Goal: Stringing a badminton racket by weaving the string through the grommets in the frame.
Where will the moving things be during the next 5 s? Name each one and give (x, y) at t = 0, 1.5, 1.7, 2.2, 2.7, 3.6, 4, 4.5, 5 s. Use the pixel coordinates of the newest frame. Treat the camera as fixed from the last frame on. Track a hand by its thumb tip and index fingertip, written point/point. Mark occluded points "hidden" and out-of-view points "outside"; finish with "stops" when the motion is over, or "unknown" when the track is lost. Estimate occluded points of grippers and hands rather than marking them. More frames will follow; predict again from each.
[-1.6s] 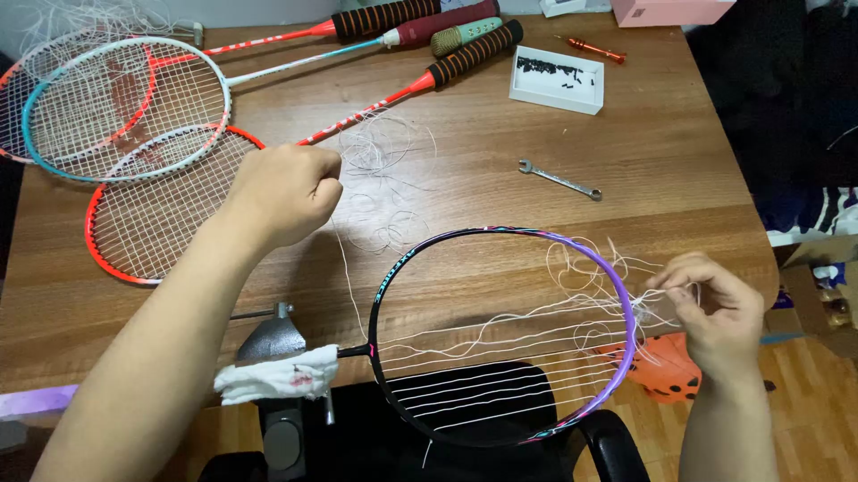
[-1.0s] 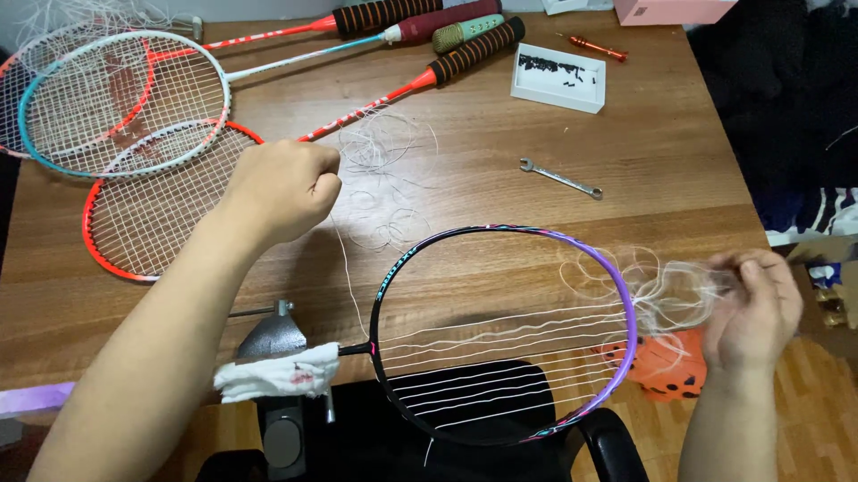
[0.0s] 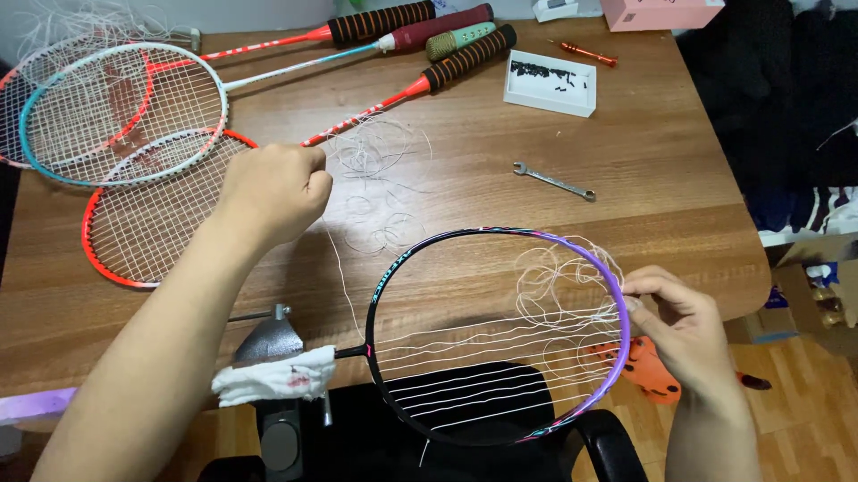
white racket string: (583, 297) (631, 289) (632, 296) (613, 295) (618, 304) (622, 299) (612, 311) (600, 311) (601, 306)
left hand: (312, 177)/(303, 192) (313, 179)/(301, 198) (311, 178)/(297, 198) (312, 177)/(298, 194) (299, 170)/(287, 189) (308, 160)/(291, 170) (254, 185)/(241, 198) (239, 191)/(231, 200) (228, 185)/(219, 197)
right hand: (623, 304)/(617, 296) (722, 265)/(716, 268) (785, 266)/(780, 272) (834, 297)/(821, 303) (816, 366)/(829, 376) (677, 317)/(701, 278) (671, 325)/(670, 307) (691, 351)/(673, 356) (728, 374)/(712, 381)

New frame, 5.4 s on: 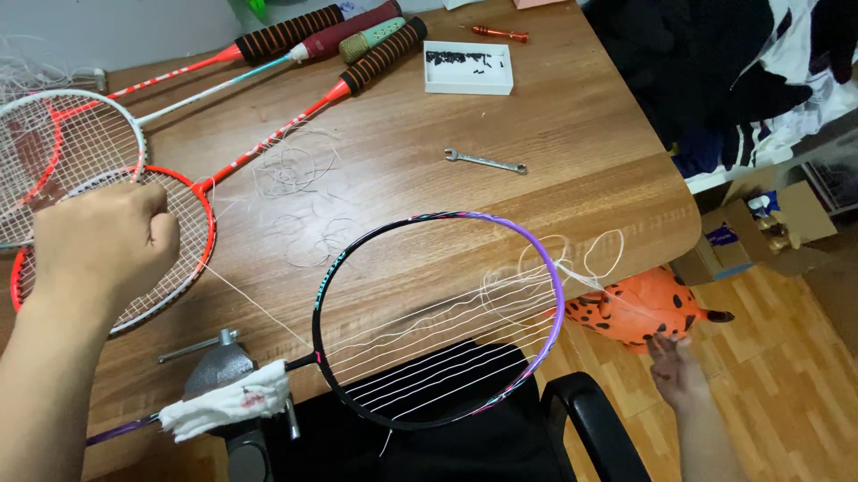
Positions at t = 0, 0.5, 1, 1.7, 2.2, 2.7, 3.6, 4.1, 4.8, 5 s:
white racket string: (563, 270) (558, 267) (546, 270) (591, 246) (585, 243) (578, 249) (570, 259) stops
left hand: (151, 218)/(142, 230) (153, 203)/(143, 200) (275, 226)/(303, 198) (582, 266)/(576, 244) (564, 252)/(563, 252) (562, 255)/(556, 247) stops
right hand: (687, 333)/(672, 338) (667, 283)/(672, 279) (554, 266)/(546, 251) (600, 248)/(621, 233) (626, 237)/(645, 227) (586, 249)/(591, 244) (576, 261)/(578, 256) (579, 254)/(581, 255) (581, 257)/(583, 260) (581, 260)/(584, 263)

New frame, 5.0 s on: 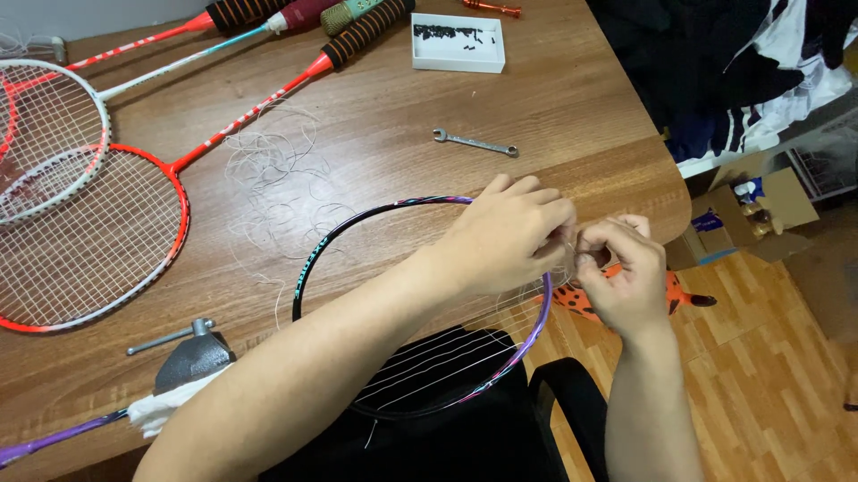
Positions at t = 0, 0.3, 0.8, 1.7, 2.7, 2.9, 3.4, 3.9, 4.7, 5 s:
white racket string: (570, 257) (574, 268) (578, 267) (571, 262) (572, 256) (571, 258) (571, 260) (576, 264) (585, 220) (582, 219)
left hand: (561, 244)/(553, 239) (562, 246)/(555, 235) (580, 261)/(563, 255) (566, 254)/(552, 250) (572, 256)/(548, 252) (569, 253)/(548, 249) (567, 256)/(550, 250) (559, 278)/(552, 268) (576, 241)/(571, 226) (571, 247)/(561, 232)
right hand: (576, 254)/(579, 258) (586, 255)/(588, 258) (588, 244)/(585, 241) (581, 249)/(581, 242) (603, 247)/(607, 243) (583, 252)/(583, 250) (580, 249)/(582, 246) (584, 242)/(583, 235) (586, 227)/(593, 228) (579, 229)/(589, 230)

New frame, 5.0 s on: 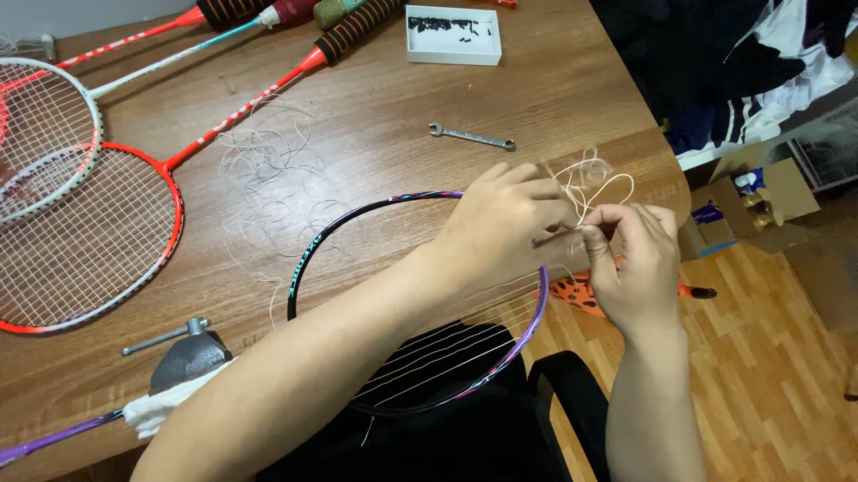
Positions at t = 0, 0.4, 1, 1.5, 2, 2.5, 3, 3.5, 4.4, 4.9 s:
white racket string: (582, 214) (581, 220) (581, 219) (577, 236) (577, 231) (583, 220) (588, 222) (586, 220) (590, 221) (586, 230)
left hand: (570, 243)/(560, 228) (565, 237)/(555, 231) (565, 236)/(556, 225) (565, 238)/(552, 234) (562, 245)/(552, 238) (573, 241)/(557, 233) (572, 249)/(560, 233) (575, 247)/(558, 241) (580, 249)/(570, 246) (576, 249)/(565, 244)
right hand: (579, 225)/(588, 225) (584, 225)/(590, 228) (583, 230)/(588, 226) (582, 239)/(584, 237) (576, 243)/(578, 238) (585, 243)/(587, 244) (576, 243)/(581, 244) (568, 247)/(580, 247) (595, 243)/(592, 246) (582, 247)/(584, 245)

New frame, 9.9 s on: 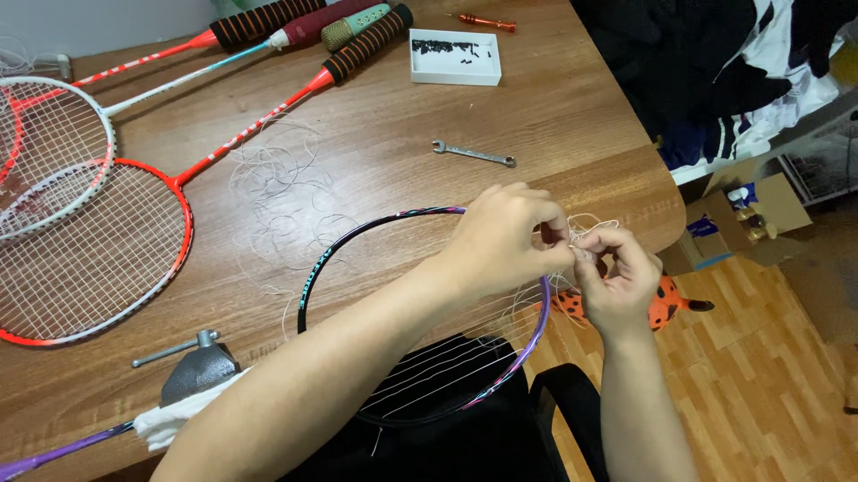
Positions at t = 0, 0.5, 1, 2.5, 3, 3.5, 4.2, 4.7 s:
left hand: (569, 249)/(554, 245) (568, 251)/(553, 245) (568, 254)/(550, 250) (560, 256)/(544, 239) (556, 250)/(545, 240) (572, 266)/(562, 245) (542, 253)/(542, 263) (546, 260)/(541, 262)
right hand: (574, 242)/(580, 243) (577, 245)/(577, 247) (567, 248)/(576, 255) (568, 247)/(573, 242) (569, 240)/(567, 256) (565, 246)/(567, 252) (647, 249)/(614, 235) (622, 267)/(630, 230)

